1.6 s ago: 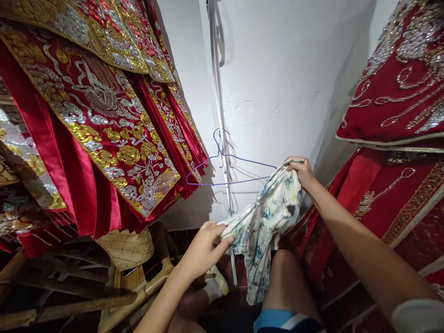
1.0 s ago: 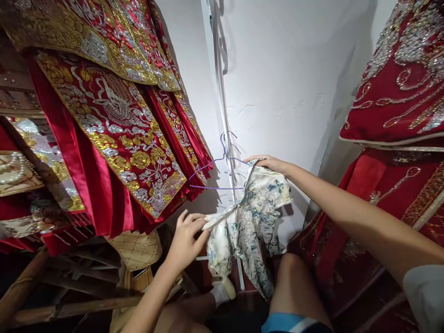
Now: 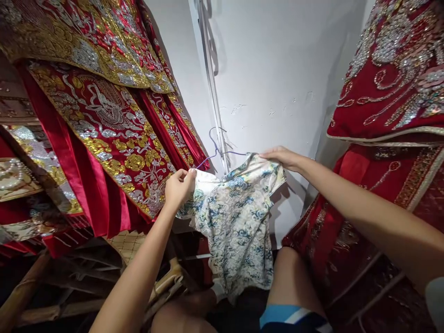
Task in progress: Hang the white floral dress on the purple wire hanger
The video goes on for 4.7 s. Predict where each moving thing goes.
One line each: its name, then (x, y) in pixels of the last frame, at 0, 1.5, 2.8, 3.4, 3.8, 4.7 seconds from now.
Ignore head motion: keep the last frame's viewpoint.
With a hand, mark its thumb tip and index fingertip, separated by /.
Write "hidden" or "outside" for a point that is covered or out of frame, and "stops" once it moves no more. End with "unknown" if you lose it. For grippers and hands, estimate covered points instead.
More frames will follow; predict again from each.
white floral dress: (234, 217) (219, 214) (228, 216) stops
purple wire hanger: (221, 163) (219, 160) (224, 172) stops
left hand: (194, 171)/(190, 181) (199, 205)/(196, 198) (227, 241)/(218, 229) (228, 243)/(218, 230) (228, 242)/(218, 231) (228, 237)/(221, 229)
right hand: (257, 158)/(261, 162) (253, 184)/(247, 158) (245, 231)/(250, 245) (239, 234)/(245, 238) (244, 231)/(247, 244) (237, 196)/(238, 202)

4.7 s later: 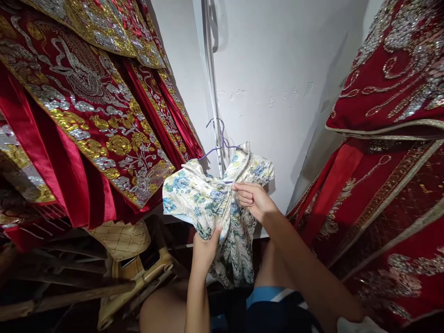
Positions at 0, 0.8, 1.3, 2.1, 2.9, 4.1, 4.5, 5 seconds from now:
white floral dress: (221, 208) (222, 209) (226, 210) (228, 203) (237, 201) (250, 255) (226, 216) (228, 210)
purple wire hanger: (222, 159) (222, 159) (222, 159) (222, 159) (222, 159) (222, 159) (222, 159) (236, 159)
left hand: (221, 226)/(213, 218) (220, 226)/(214, 217) (215, 207)/(204, 198) (220, 168)/(223, 162) unknown
right hand: (233, 185)/(234, 191) (225, 163)/(231, 161) (222, 192)/(225, 196) (227, 163)/(235, 168) (244, 206)/(252, 213) (262, 214)/(260, 207) (237, 173)/(233, 174) (251, 180)/(253, 183)

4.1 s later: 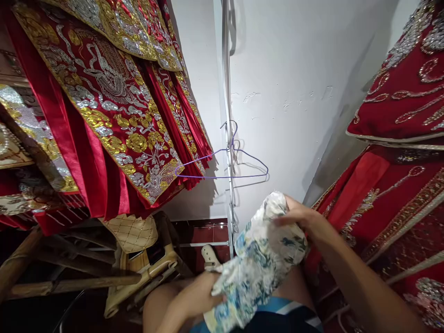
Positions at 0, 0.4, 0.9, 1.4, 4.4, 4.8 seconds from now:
white floral dress: (258, 261) (235, 218) (237, 213) (245, 217) (226, 205) (221, 208)
purple wire hanger: (225, 163) (225, 163) (244, 162) (240, 158) (231, 165) (231, 165)
right hand: (273, 220)/(270, 213) (247, 175)/(242, 176) (262, 184)/(263, 187) (283, 171)/(290, 155) (241, 222)/(243, 227) (244, 227)/(246, 238)

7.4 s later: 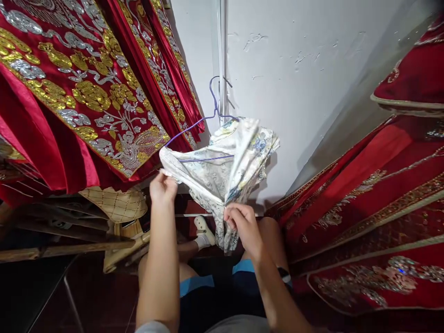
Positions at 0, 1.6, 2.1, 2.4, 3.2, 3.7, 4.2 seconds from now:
white floral dress: (225, 174) (233, 226) (213, 191) (211, 188) (228, 192) (228, 186) (229, 185)
purple wire hanger: (215, 137) (215, 137) (215, 137) (222, 134) (226, 130) stops
left hand: (164, 169)/(167, 160) (215, 243)/(211, 245) (180, 181)/(180, 180) (174, 160)/(176, 162) (187, 138)/(180, 150) stops
right hand: (230, 211)/(229, 221) (247, 201)/(252, 200) (238, 148)/(241, 151) (239, 155)/(247, 156) (261, 142)/(267, 128) (262, 145)/(266, 134) (258, 148)/(273, 121)

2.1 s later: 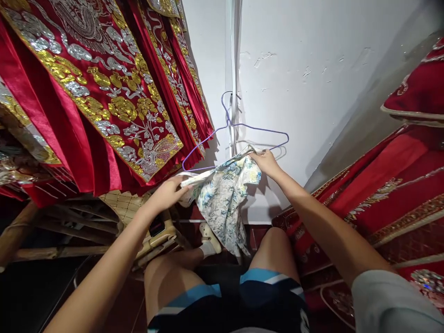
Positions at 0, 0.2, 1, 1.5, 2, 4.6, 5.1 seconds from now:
white floral dress: (223, 196) (221, 193) (238, 197) (238, 192) (239, 191) (221, 183) (227, 190)
purple wire hanger: (232, 142) (236, 141) (238, 138) (238, 138) (237, 137) (237, 128) (236, 142)
left hand: (191, 186)/(191, 184) (187, 165)/(189, 167) (200, 145)/(193, 155) (201, 146)/(193, 156) (201, 145)/(192, 155) (193, 194)/(198, 192) (219, 224)/(214, 214)
right hand: (248, 154)/(250, 158) (249, 161)/(256, 163) (270, 149)/(275, 136) (271, 152)/(275, 141) (267, 155)/(281, 129) (265, 160)/(278, 142) (236, 213)/(238, 194)

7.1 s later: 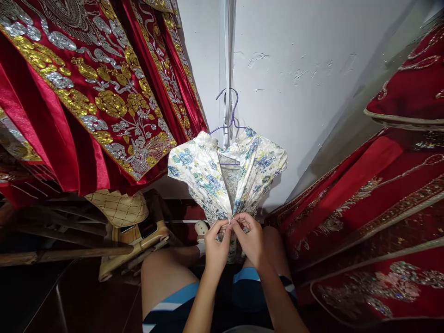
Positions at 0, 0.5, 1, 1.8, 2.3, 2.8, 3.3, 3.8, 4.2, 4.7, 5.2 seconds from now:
white floral dress: (228, 180) (229, 182) (230, 182) (227, 185) (232, 188) (234, 182) (229, 173) (238, 181) (243, 208) (228, 242) (236, 233)
left hand: (231, 226)/(232, 225) (234, 229)/(234, 229) (232, 230)/(232, 232) (234, 236)/(233, 242) (234, 192)/(236, 185) (235, 130)/(234, 137) (170, 132)/(173, 136) (181, 168)/(179, 166) (206, 180)/(205, 182) (245, 196)/(248, 195) (210, 256)/(200, 254)
right hand: (234, 220)/(233, 223) (242, 218)/(240, 221) (245, 201)/(242, 200) (243, 133)/(241, 134) (249, 139)/(245, 141) (244, 145)/(239, 146) (233, 188)/(228, 192) (240, 194)/(236, 197) (275, 212)/(274, 214) (225, 241)/(215, 224) unknown

